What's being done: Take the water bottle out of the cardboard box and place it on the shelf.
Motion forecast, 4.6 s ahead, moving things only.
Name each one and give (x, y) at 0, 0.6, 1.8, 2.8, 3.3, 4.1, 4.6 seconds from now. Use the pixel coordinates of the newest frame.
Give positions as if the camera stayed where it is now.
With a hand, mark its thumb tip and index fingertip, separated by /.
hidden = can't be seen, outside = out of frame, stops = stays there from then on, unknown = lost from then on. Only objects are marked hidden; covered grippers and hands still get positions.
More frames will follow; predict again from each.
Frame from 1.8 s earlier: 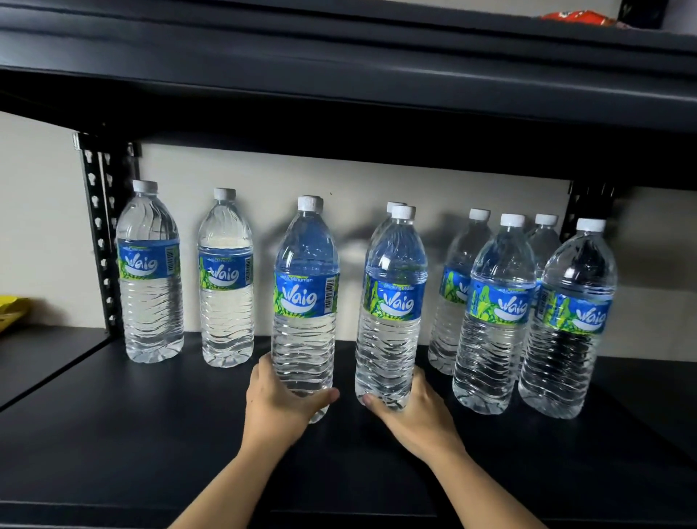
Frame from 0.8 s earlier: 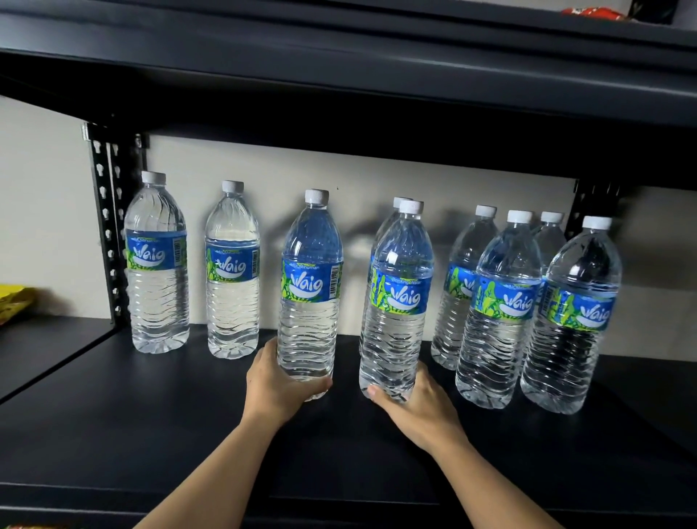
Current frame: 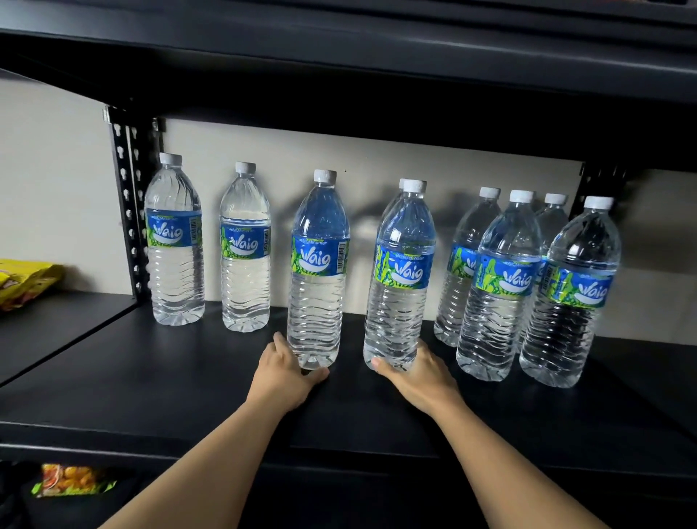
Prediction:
clear water bottle with blue label: hidden hidden outside outside outside outside (68, 273)
clear water bottle with blue label: hidden hidden outside outside outside (78, 347) (192, 268)
left hand: (327, 368)/(280, 340) outside/(113, 494) outside outside outside outside (126, 262)/(52, 246)
right hand: (372, 357)/(403, 348) (233, 479)/(268, 435) outside outside outside outside/(120, 302) (124, 278)/(217, 258)

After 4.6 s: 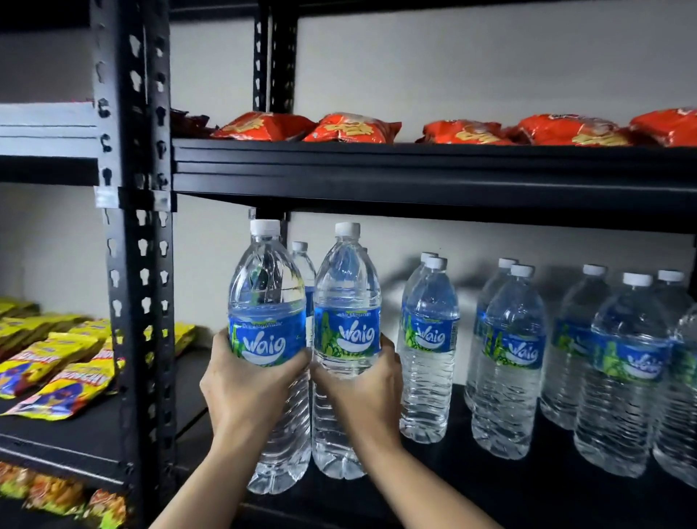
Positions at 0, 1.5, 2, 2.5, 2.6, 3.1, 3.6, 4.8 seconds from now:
clear water bottle with blue label: (270, 354) (253, 343) (257, 342) (263, 345) (264, 344) (270, 328) (274, 335) (283, 325)
clear water bottle with blue label: (345, 349) (345, 337) stops
left hand: (309, 346)/(259, 332) (288, 339)/(243, 325) (291, 342)/(248, 326) (297, 346)/(254, 327) (297, 344)/(254, 327) (297, 335)/(263, 315) (296, 396)/(252, 356) (299, 393)/(261, 373)
right hand: (305, 359)/(358, 338) (316, 391)/(354, 390) (309, 401)/(347, 388) (312, 406)/(346, 394) (318, 414)/(351, 395) (324, 419)/(351, 394) (319, 415)/(362, 380) (319, 409)/(361, 380)

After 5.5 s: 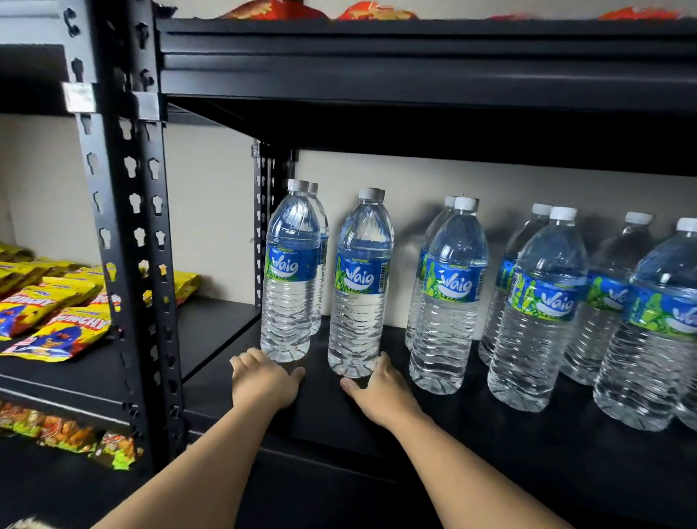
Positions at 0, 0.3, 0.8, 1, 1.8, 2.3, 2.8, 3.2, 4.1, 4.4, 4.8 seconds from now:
left hand: (301, 362)/(252, 354) (334, 424)/(299, 397) outside outside outside outside outside outside outside unknown
right hand: (344, 378)/(384, 354) (386, 456)/(401, 408) outside outside unknown

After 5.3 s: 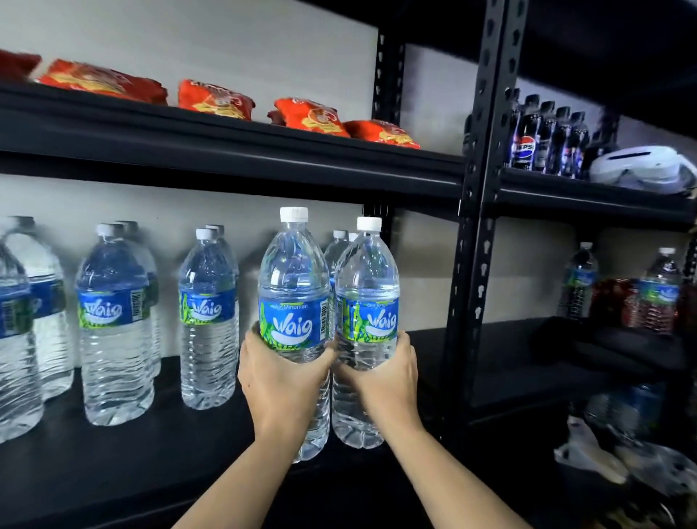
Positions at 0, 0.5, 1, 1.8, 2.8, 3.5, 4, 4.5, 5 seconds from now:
clear water bottle with blue label: (295, 334) (292, 324) (306, 327) (309, 330) (316, 329) stops
clear water bottle with blue label: (365, 333) (376, 327) (374, 323) stops
left hand: (333, 342)/(280, 329) (328, 330)/(280, 318) (338, 336)/(292, 327) (339, 335)/(293, 325) (344, 335)/(299, 321) (340, 397)/(303, 376) (338, 393)/(298, 377) (334, 404)/(276, 398) outside
right hand: (329, 358)/(381, 327) (350, 355)/(389, 329) (350, 393)/(376, 369) (350, 391)/(376, 366) (353, 387)/(376, 371) (356, 384)/(381, 366) (356, 386)/(379, 370) (370, 405)/(389, 389) outside

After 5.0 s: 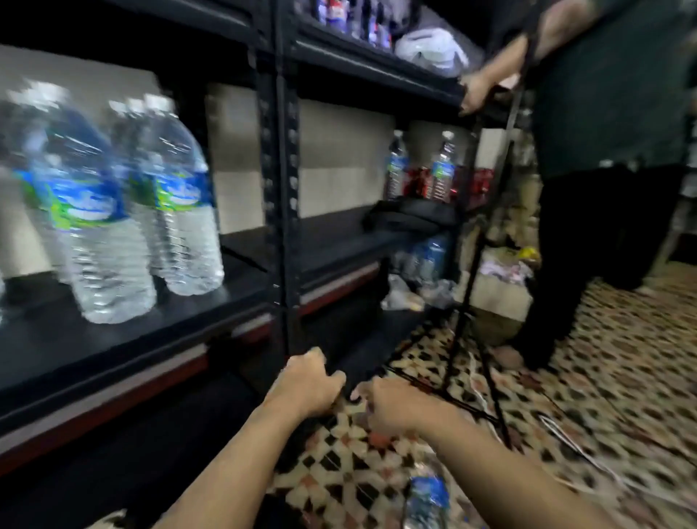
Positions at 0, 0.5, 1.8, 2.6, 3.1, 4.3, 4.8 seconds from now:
clear water bottle with blue label: (426, 504) (426, 504) outside outside outside (405, 449) (243, 275)
clear water bottle with blue label: hidden outside outside outside outside (468, 473) (332, 293)
left hand: (342, 373)/(324, 366) (458, 521)/(446, 505) outside outside outside (431, 453)/(393, 443) (304, 292)/(233, 273)
right hand: (352, 416)/(355, 401) outside outside outside outside (437, 485)/(463, 471) (296, 334)/(331, 296)

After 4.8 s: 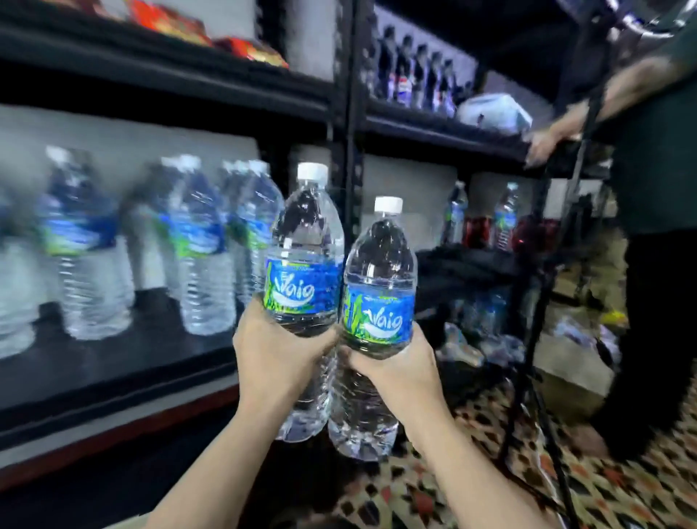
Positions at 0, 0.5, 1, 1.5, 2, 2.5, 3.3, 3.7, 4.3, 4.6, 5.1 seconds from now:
clear water bottle with blue label: (303, 305) outside outside outside outside outside outside outside outside stops
clear water bottle with blue label: (375, 329) (97, 289) (59, 256) (73, 266) (78, 264) stops
left hand: (350, 325)/(295, 303) (36, 295)/outside outside outside outside outside outside outside outside outside outside
right hand: (340, 361)/(375, 332) (19, 322)/(97, 280) outside/(93, 243) (28, 334)/(90, 288) (41, 347)/(84, 319) (37, 361)/(98, 323) (36, 366)/(97, 326) (52, 370)/(101, 330) (60, 355)/(113, 313) (62, 351)/(118, 307) (61, 352)/(124, 304)

